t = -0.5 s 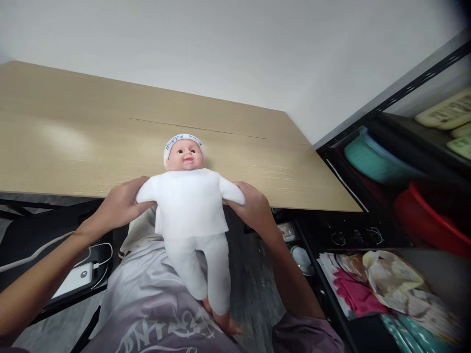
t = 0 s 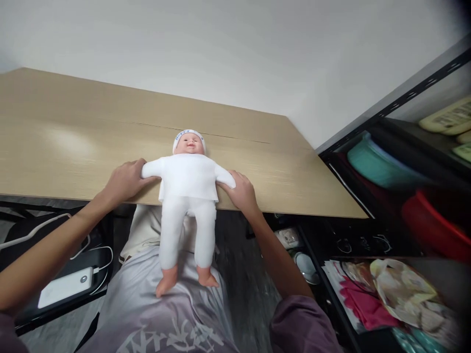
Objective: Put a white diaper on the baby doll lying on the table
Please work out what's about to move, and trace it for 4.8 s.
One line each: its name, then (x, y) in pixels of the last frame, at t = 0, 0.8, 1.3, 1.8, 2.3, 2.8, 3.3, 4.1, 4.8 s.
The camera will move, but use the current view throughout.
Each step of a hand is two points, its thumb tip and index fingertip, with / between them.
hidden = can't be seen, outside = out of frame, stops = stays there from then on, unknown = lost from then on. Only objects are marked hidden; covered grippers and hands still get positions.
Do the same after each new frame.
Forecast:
baby doll in white outfit: (188, 194) (189, 150) (190, 138) (189, 133) (187, 125) stops
white diaper: hidden (192, 236) (192, 236) (192, 236) (192, 236) (191, 234) (195, 274) (182, 222) (183, 220)
left hand: (158, 179)/(146, 173) (167, 135)/(156, 131) (170, 125)/(159, 119) (159, 128)/(155, 115) (156, 128)/(157, 117) (183, 230)/(185, 231) (185, 276)/(184, 234) (180, 231)/(171, 215) (172, 238)/(171, 225)
right hand: (218, 181)/(222, 177) (215, 142)/(216, 137) (209, 130)/(213, 126) (213, 134)/(217, 126) (218, 153)/(217, 146) (208, 226)/(209, 224) (219, 268)/(214, 256) (204, 236)/(204, 226) (169, 200)/(175, 178)

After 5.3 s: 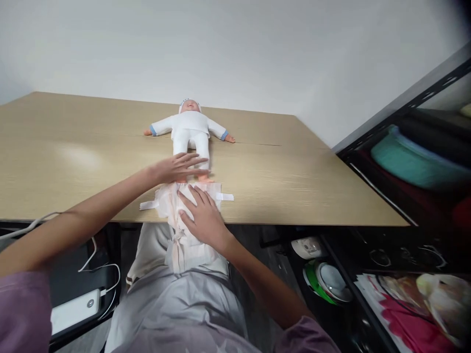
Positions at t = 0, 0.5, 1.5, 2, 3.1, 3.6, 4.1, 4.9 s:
baby doll in white outfit: (191, 132) (192, 129) (184, 114) (189, 126) stops
white diaper: (190, 226) (191, 221) (190, 177) (189, 157) (190, 157) (193, 132) (190, 145) (190, 152)
left hand: (181, 175)/(205, 173) (205, 156)/(215, 155) (203, 130)/(205, 123) (185, 157)/(190, 145) (180, 168)/(180, 165) (185, 115)/(180, 121) (182, 127)/(175, 135) (210, 149)/(208, 138)

